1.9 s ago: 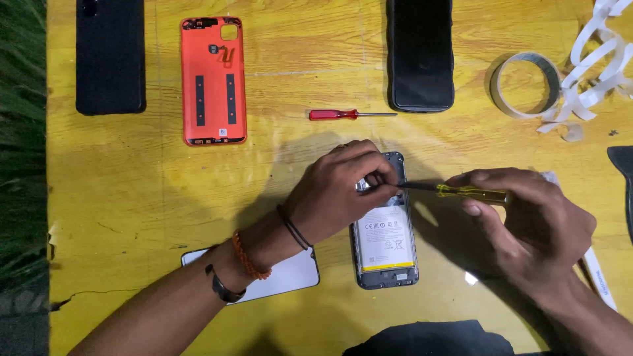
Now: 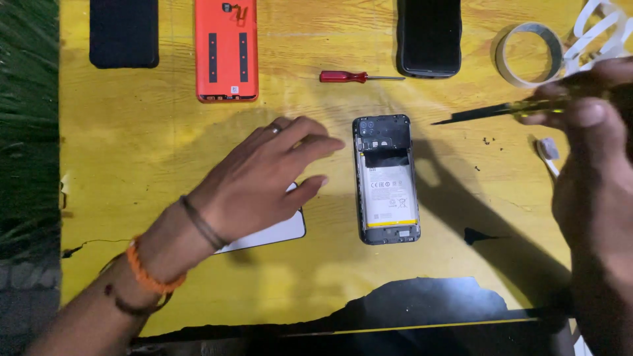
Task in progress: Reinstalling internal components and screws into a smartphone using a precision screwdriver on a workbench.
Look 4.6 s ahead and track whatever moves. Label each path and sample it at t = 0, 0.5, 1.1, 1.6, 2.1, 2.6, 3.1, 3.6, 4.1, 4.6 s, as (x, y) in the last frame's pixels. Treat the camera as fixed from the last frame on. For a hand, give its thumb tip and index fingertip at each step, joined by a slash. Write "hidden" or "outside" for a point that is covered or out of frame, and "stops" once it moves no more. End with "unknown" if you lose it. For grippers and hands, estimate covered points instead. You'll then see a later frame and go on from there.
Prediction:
yellow-handled precision screwdriver: (519, 107) (408, 117) (397, 124) (393, 127) (388, 133) (389, 126) (386, 126) (387, 124) (385, 132) (386, 127)
left hand: (323, 180)/(340, 149) (370, 126)/(381, 115) (369, 127)/(377, 117) (367, 126)/(379, 119) (364, 122)/(375, 116) (383, 139)/(374, 125) (383, 148)/(381, 131) (385, 147)/(387, 127) (383, 150)/(387, 130) (384, 154)/(391, 126)
right hand: (572, 92)/(564, 74) (409, 117)/(422, 93) (400, 124)/(414, 100) (394, 127)/(409, 104) (382, 139)/(405, 117) (367, 137)/(404, 114) (377, 136)/(395, 111) (383, 129)/(390, 106) (370, 143)/(388, 119) (380, 137)/(394, 113)

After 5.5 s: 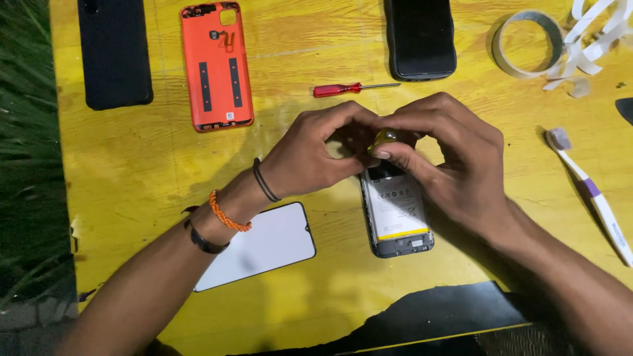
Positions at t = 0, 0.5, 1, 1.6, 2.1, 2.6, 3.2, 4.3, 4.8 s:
left hand: (379, 159)/(383, 130) (381, 162)/(378, 132) (377, 150)/(383, 144) (372, 149)/(371, 144) (382, 163)/(375, 147) (373, 154)/(370, 155) (378, 152)/(374, 152) (371, 148)/(387, 148) (364, 150)/(390, 149)
right hand: (375, 153)/(381, 120) (369, 160)/(381, 132) (383, 153)/(380, 127) (379, 157)/(378, 123) (358, 169)/(377, 138) (374, 151)/(372, 129) (372, 158)/(379, 126) (374, 164)/(383, 137) (372, 168)/(384, 145)

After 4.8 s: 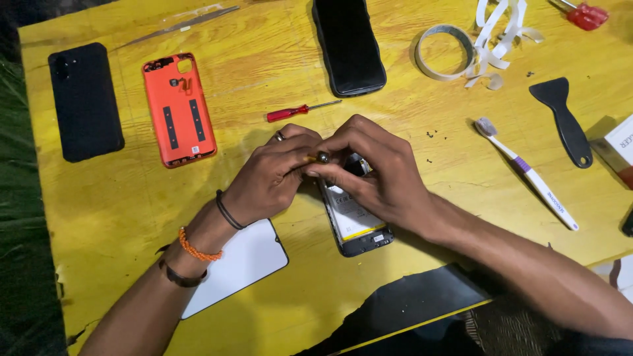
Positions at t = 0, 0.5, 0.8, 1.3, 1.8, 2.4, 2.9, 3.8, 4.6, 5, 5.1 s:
yellow-handled precision screwdriver: (318, 157) (331, 145) (432, 76) (490, 41) (470, 76) (466, 87) (463, 90) (410, 133) (403, 148) stops
left hand: (311, 160)/(333, 156) (323, 171)/(332, 140) (316, 153)/(331, 131) (314, 147)/(329, 130) (316, 147)/(330, 128) (315, 148)/(330, 130) (317, 150)/(330, 130) (341, 160)/(352, 161) (350, 178)/(357, 170) stops
right hand: (311, 174)/(318, 152) (326, 148)/(328, 132) (475, 43)/(472, 31) (514, 29)/(520, 10) (471, 53)/(477, 46) (459, 77)/(464, 74) (456, 78)/(465, 76) (421, 133)/(421, 112) (416, 152)/(415, 130) (421, 155)/(421, 130) (420, 154)/(422, 129)

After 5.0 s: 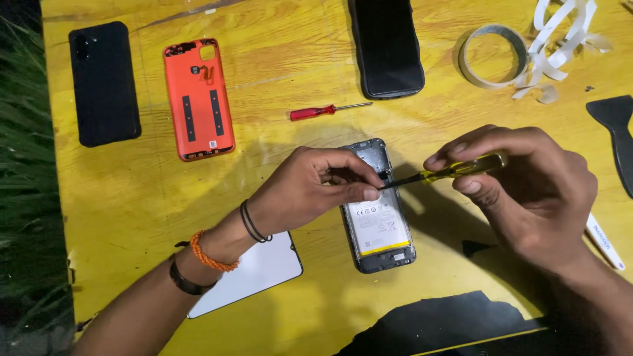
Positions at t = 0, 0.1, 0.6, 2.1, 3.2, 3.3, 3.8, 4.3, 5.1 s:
left hand: (376, 194)/(379, 186) (376, 191)/(377, 184) (374, 178)/(375, 173) (378, 184)/(375, 177) (375, 180)/(376, 174) (375, 180)/(375, 174) (374, 177)/(378, 171) (371, 177)/(376, 172) (372, 181)/(376, 175)
right hand: (461, 181)/(463, 153) (460, 181)/(465, 152) (453, 172)/(471, 145) (457, 179)/(483, 156) (453, 182)/(481, 155) stops

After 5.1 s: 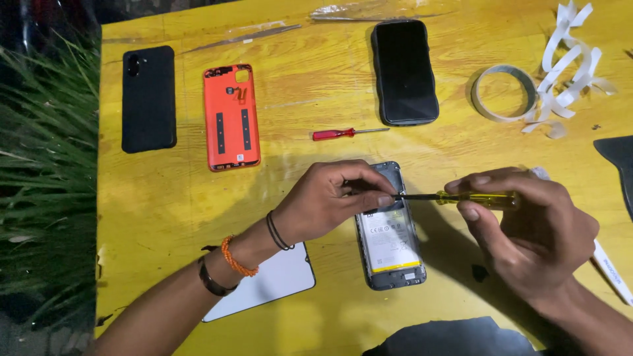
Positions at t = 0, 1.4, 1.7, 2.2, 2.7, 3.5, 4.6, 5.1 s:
yellow-handled precision screwdriver: (454, 198) (450, 197) (449, 199) (452, 201) (451, 197) (464, 154) (457, 145) (450, 148)
left hand: (388, 200)/(392, 195) (389, 200)/(395, 194) (387, 197)/(393, 193) (388, 200)/(391, 195) (387, 199)/(394, 191) (373, 199)/(376, 163) (373, 198)/(374, 168) (372, 200)/(372, 167)
right hand: (463, 205)/(491, 183) (451, 203)/(483, 183) (451, 203)/(484, 183) (454, 204)/(485, 183) (455, 202)/(486, 182) (468, 147)/(492, 135) (469, 131)/(488, 117) (460, 142)/(477, 128)

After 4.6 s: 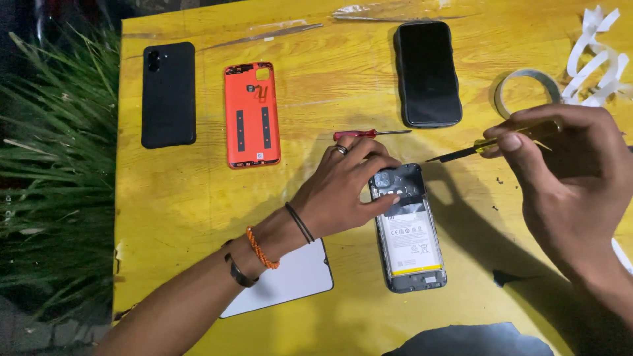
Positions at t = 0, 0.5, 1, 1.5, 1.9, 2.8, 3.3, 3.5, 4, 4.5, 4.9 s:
yellow-handled precision screwdriver: (490, 145) (479, 149) (478, 157) (479, 158) (477, 158) (480, 159) (481, 158) (481, 158) (488, 157) (474, 153) (464, 151)
right hand: (503, 132)/(525, 118) (491, 143)/(509, 129) (489, 149)/(505, 137) (487, 154)/(508, 138) (487, 154)/(506, 140) (492, 153)/(511, 140) (495, 153)/(511, 140) (494, 154)/(510, 140) (496, 150)/(518, 137) (478, 147)/(498, 134) (467, 146)/(485, 131)

